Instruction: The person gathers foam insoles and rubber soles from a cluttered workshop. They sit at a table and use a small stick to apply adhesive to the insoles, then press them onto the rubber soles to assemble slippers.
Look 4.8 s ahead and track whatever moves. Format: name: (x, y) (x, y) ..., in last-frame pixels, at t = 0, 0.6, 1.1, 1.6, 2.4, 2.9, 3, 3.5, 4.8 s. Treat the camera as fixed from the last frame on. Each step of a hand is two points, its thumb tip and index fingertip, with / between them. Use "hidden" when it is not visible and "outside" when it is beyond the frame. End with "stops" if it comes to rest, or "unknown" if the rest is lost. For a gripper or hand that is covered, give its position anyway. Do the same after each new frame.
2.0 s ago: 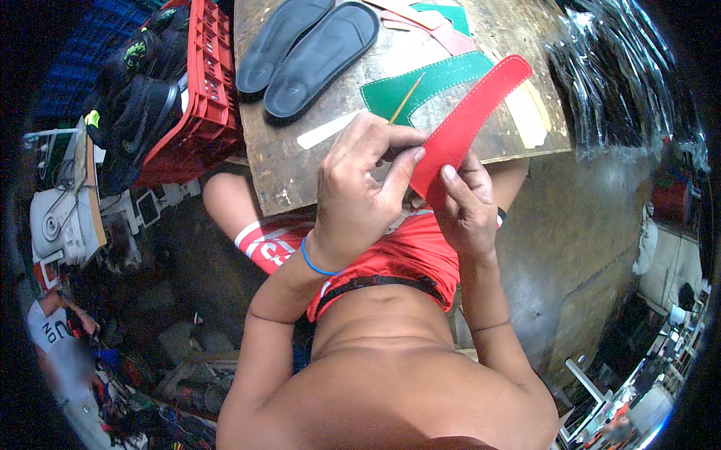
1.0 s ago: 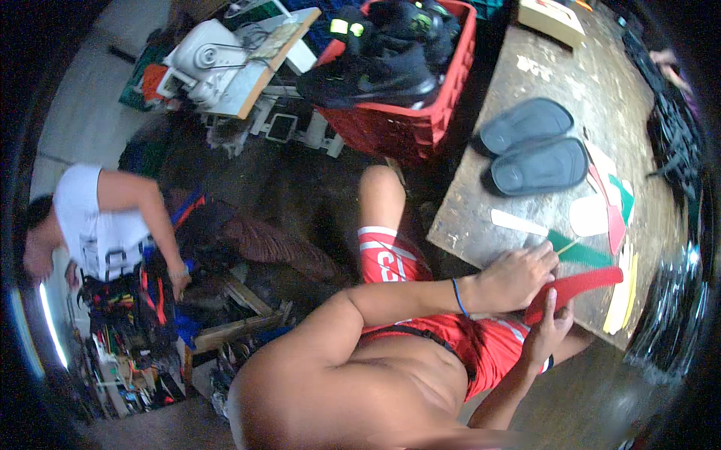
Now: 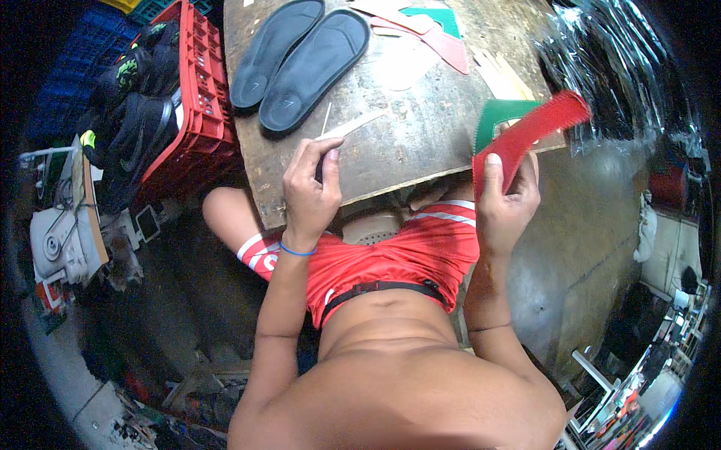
red and green slipper upper with cream backing: (509, 137) (367, 139) (370, 134) (381, 137) stops
thin wooden stick: (326, 119) (280, 140) (313, 152) (349, 157) hidden hidden hidden hidden hidden
pale yellow template strip: (350, 126) (350, 126) (366, 141) (380, 155) (382, 107) (464, 103) stops
pale yellow template strip: hidden hidden hidden hidden hidden (484, 109) (482, 106) (497, 119) (497, 119)
bunch of pale yellow strips: (501, 77) (501, 77) (501, 77) (501, 77) (511, 93) (512, 93) (512, 93) (507, 94) (516, 94)
left hand: (331, 155)/(336, 141) (297, 176)/(292, 156) (286, 173)/(286, 166) (344, 185)/(349, 174) (351, 131)/(359, 115) (410, 115)/(423, 99) (405, 113)/(418, 99) (407, 118)/(420, 107) (411, 121)/(422, 110)
right hand: (490, 151)/(495, 135) (408, 178)/(406, 159) (361, 186)/(370, 165) (421, 143)/(417, 118) (514, 127)/(524, 117) (501, 138)/(508, 132) (496, 143)/(504, 135) (520, 125)/(532, 117) (539, 107)/(543, 101)

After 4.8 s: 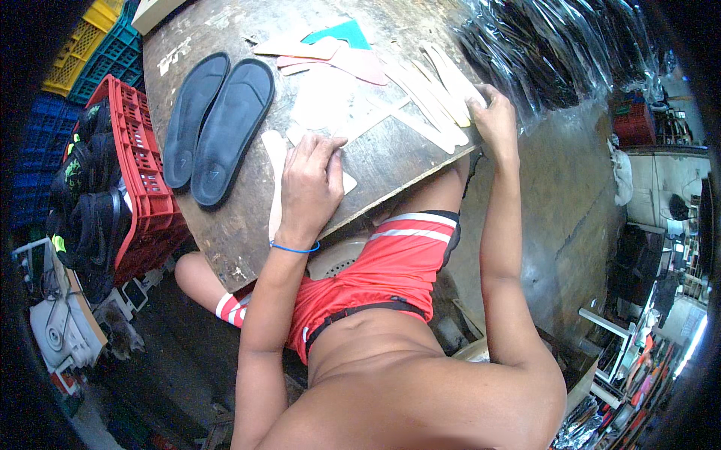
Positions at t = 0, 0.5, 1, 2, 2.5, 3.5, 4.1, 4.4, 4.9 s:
thin wooden stick: hidden hidden hidden hidden hidden hidden (257, 207) (268, 217) (279, 222)
pale yellow template strip: hidden hidden hidden (376, 99) (358, 130) (294, 202) (307, 210) (307, 213) (312, 208)
pale yellow template strip: (420, 127) (420, 127) (420, 127) (398, 128) (420, 120) (394, 117) stops
bunch of pale yellow strips: (443, 90) (443, 89) (442, 89) (435, 98) (435, 98) (435, 98) (422, 112) stops
left hand: (333, 156)/(341, 142) (334, 155)/(341, 142) (333, 156)/(341, 143) (346, 81)/(358, 80) (324, 92)/(332, 92) (293, 192)/(291, 174) (282, 241)/(269, 218) (283, 247)/(271, 227) (285, 245)/(280, 233)
right hand: (471, 95)/(475, 88) (480, 91)/(484, 87) (480, 88)/(486, 88) (407, 121)/(401, 111) (431, 115)/(417, 111) (461, 103)/(473, 85) (351, 188)/(345, 177) (353, 186)/(346, 176) (357, 184)/(348, 174)

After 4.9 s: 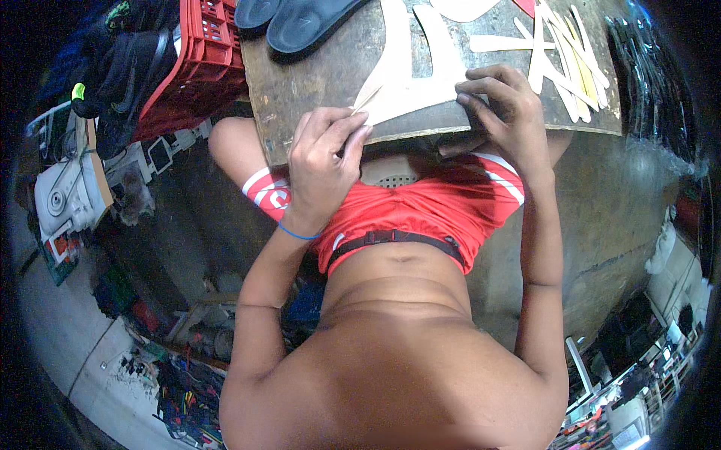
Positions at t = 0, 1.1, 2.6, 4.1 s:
thin wooden stick: (365, 101) (363, 104) (432, 72) hidden
pale yellow template strip: (411, 101) (421, 102) (452, 91) (430, 94)
left hand: (362, 131)/(363, 114) (357, 134)/(358, 116) (456, 81)/(450, 74) (395, 88)/(397, 82)
right hand: (470, 99)/(466, 84) (409, 149)/(400, 116) (399, 151)/(397, 138) (402, 149)/(393, 116)

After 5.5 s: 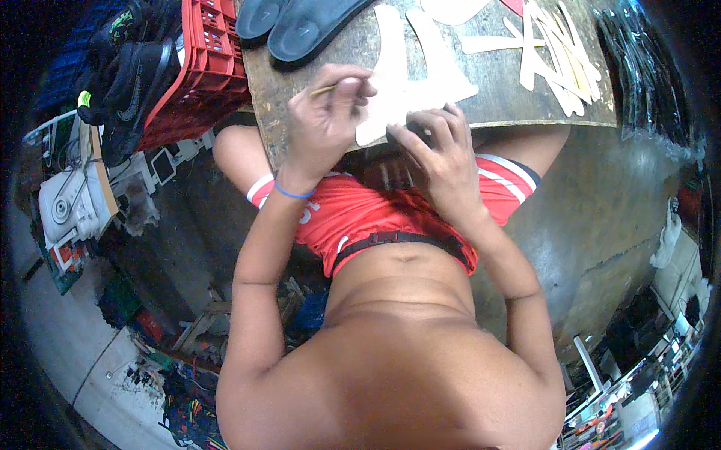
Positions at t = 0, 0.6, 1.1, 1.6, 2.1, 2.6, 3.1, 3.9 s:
red and green slipper upper with cream backing: (408, 83) (408, 83) (403, 89) outside stops
thin wooden stick: (327, 89) (352, 143) (248, 96) (254, 71) (249, 76) (303, 112) (405, 135) (351, 82)
pale yellow template strip: (415, 108) (424, 119) (277, 30) (290, 28) (274, 27) (371, 62) (394, 94) (406, 104)
second red and green slipper upper: (513, 6) (513, 6) (513, 6) outside hidden (381, 70) (386, 73) (393, 79)
left hand: (353, 78)/(364, 78) (377, 139)/(370, 125) (268, 77)/(259, 81) (276, 70)/(271, 76) (268, 70)/(264, 76) (335, 108)/(324, 108) (413, 153)/(422, 122) (352, 121)/(355, 103)
right hand: (411, 154)/(399, 129) (471, 115)/(476, 98) (443, 98)/(464, 92) outside unknown

